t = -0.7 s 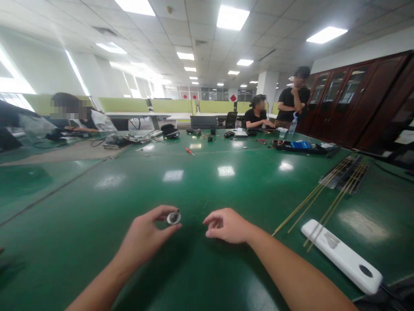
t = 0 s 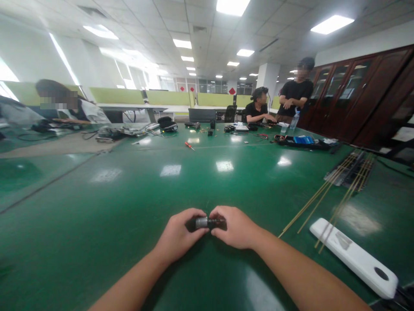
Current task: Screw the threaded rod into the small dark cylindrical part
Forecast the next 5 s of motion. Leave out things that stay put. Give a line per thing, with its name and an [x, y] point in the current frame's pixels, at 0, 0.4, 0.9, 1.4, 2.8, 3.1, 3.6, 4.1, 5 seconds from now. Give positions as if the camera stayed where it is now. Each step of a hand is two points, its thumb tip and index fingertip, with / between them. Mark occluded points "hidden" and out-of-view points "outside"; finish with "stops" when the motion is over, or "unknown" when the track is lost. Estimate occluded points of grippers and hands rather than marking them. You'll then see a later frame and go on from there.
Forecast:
right hand: [214, 233]/[210, 221] [212, 226]/[209, 223] stops

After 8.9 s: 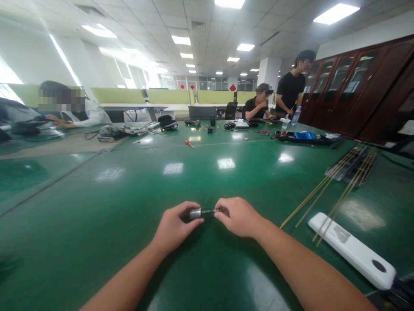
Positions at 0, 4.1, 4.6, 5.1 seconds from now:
right hand: [216, 215]/[216, 214] [205, 260]/[200, 244] [205, 261]/[200, 244] [206, 245]/[204, 233]

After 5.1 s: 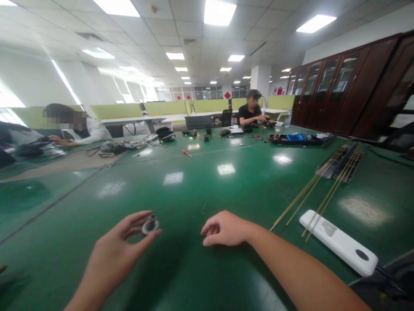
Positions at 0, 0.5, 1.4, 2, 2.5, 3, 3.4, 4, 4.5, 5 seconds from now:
small dark cylindrical part with silver band and threaded rod: [150, 225] [198, 222] [201, 224] [200, 224] stops
left hand: [168, 226]/[161, 213] [201, 227]/[202, 212] [204, 228]/[203, 218] stops
right hand: [203, 248]/[201, 237] [221, 225]/[209, 214] [209, 228]/[206, 225] [209, 225]/[207, 224] [209, 225]/[207, 224] [210, 225]/[208, 224] stops

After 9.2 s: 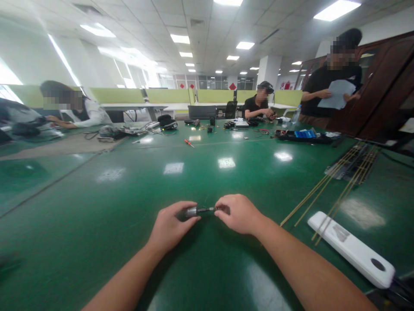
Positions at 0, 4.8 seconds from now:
right hand: [217, 213]/[216, 211] [209, 232]/[202, 222]

